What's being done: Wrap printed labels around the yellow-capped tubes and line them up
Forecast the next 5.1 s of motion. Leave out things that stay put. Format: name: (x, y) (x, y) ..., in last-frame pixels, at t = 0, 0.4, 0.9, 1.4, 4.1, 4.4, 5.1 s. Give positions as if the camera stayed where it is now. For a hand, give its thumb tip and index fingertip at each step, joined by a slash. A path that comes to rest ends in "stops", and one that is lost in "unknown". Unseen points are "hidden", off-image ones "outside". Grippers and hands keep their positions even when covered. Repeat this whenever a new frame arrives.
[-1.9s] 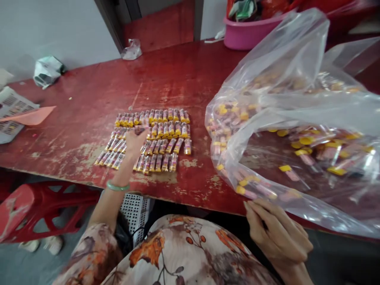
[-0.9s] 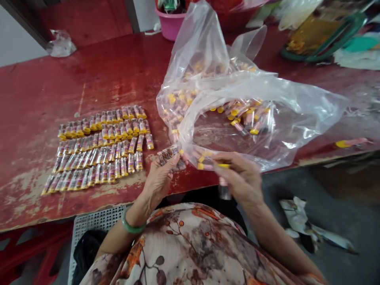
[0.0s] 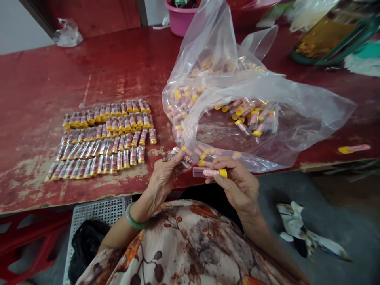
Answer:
yellow-capped tube: (210, 173) (213, 174) (203, 174) (194, 168) hidden hidden hidden
yellow-capped tube: hidden hidden hidden hidden hidden (273, 113) (241, 174)
stack of printed labels: (172, 156) (174, 160) (173, 160) (174, 162) hidden (188, 170) (216, 167)
left hand: (185, 152)/(182, 155) (184, 153)/(183, 160) (188, 157)/(186, 159) (189, 160)/(190, 160) unknown
right hand: (216, 176)/(216, 169) (216, 180)/(219, 173) (204, 183)/(211, 177) (202, 181)/(199, 168) (249, 126)/(245, 126) (277, 123)/(268, 119) (224, 178)/(232, 177)

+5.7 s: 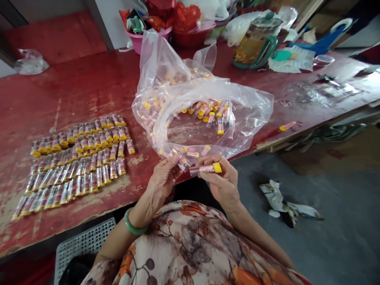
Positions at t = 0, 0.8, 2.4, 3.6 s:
yellow-capped tube: (206, 169) (209, 170) (197, 180) (178, 171)
stack of printed labels: (176, 159) (184, 161) hidden hidden
left hand: (179, 155)/(177, 158) (178, 158)/(176, 158) (199, 171)/(195, 168) (178, 174)/(181, 172)
right hand: (202, 173)/(206, 164) (197, 174)/(205, 166) (197, 190)/(204, 178) (187, 182)/(181, 179)

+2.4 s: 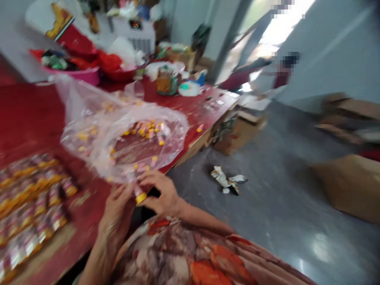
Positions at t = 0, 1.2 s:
yellow-capped tube: (138, 193) (124, 193)
left hand: (138, 184)/(138, 183) (120, 196)/(127, 193)
right hand: (138, 202)/(142, 189) (138, 200)/(130, 200)

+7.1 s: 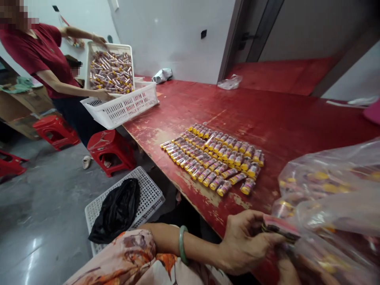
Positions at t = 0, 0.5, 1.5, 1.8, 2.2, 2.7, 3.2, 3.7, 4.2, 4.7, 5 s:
yellow-capped tube: hidden hidden hidden hidden hidden hidden hidden hidden hidden (363, 269) (253, 235)
stack of printed labels: (280, 230) (274, 231) hidden hidden hidden hidden (306, 254) (260, 217) (244, 204) (239, 195) (243, 201)
left hand: (293, 242)/(281, 227) (286, 243)/(275, 226) outside unknown

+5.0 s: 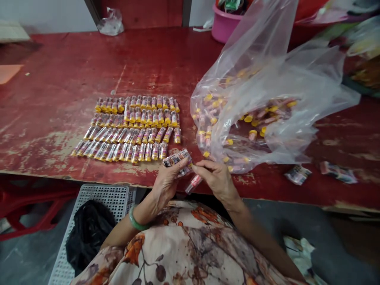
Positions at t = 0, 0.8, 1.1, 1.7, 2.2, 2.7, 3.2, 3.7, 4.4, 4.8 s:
yellow-capped tube: (195, 182) (208, 177) (211, 180) (214, 181) (216, 185) (211, 188) (209, 187) (203, 185) (207, 180) (207, 198)
stack of printed labels: (178, 162) (171, 166) (171, 166) (173, 169) (175, 169) (177, 173) (172, 170) (172, 169) (170, 168) (182, 174)
printed label sleeve: hidden (187, 161) (187, 166) (188, 168) (189, 173) (191, 173) (188, 170) (185, 167) (181, 160) (193, 168)
left hand: (188, 158)/(184, 156) (182, 160)/(177, 159) (184, 164)/(179, 160) (187, 167)/(182, 163) (188, 166)/(183, 164) (191, 164)/(185, 168) (187, 164)/(181, 163) (186, 164)/(181, 164) (189, 168)/(185, 167) (201, 179)/(197, 177)
right hand: (191, 166)/(191, 168) (221, 179)/(218, 174) (225, 182)/(223, 178) (229, 185)/(227, 181) (231, 190)/(230, 185) (221, 196)/(221, 192) (216, 193)/(223, 189) (207, 194)/(215, 191) (215, 187)/(216, 183) (204, 180)/(203, 181)

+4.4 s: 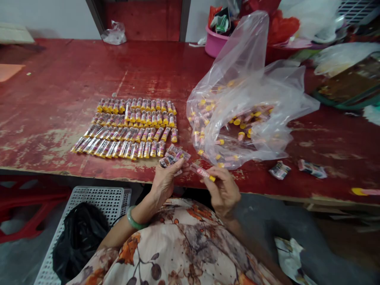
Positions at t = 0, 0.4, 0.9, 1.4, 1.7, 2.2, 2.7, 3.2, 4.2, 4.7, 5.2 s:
yellow-capped tube: (202, 172) (202, 187) (215, 182) (211, 181) (201, 176) (195, 169) (193, 166) (188, 164) (188, 169) (186, 167) (186, 166)
stack of printed labels: (169, 161) (180, 166) (177, 164) (179, 166) (177, 166) (179, 166) (178, 165) (174, 166) (174, 169) stops
printed label sleeve: (179, 154) (190, 161) (190, 166) (192, 165) (193, 167) (194, 166) (192, 164) (187, 161) (188, 167) (185, 164) (185, 163)
left hand: (186, 160)/(183, 160) (197, 169)/(193, 169) (191, 161)/(188, 163) (193, 163)/(189, 165) (193, 165)/(187, 165) (193, 166)/(194, 167) (193, 164)/(193, 165) (192, 167)/(190, 167) (189, 168)/(190, 171) (186, 168)/(186, 169) (187, 167)/(186, 169)
right hand: (209, 178)/(210, 174) (199, 170)/(198, 173) (222, 175)/(219, 172) (211, 188)/(220, 185) (199, 187)/(208, 182) (200, 179)/(199, 170) (203, 178)/(198, 168) (197, 179)/(192, 169) (190, 181)/(192, 159) (193, 179)/(188, 170) (194, 178)/(188, 170)

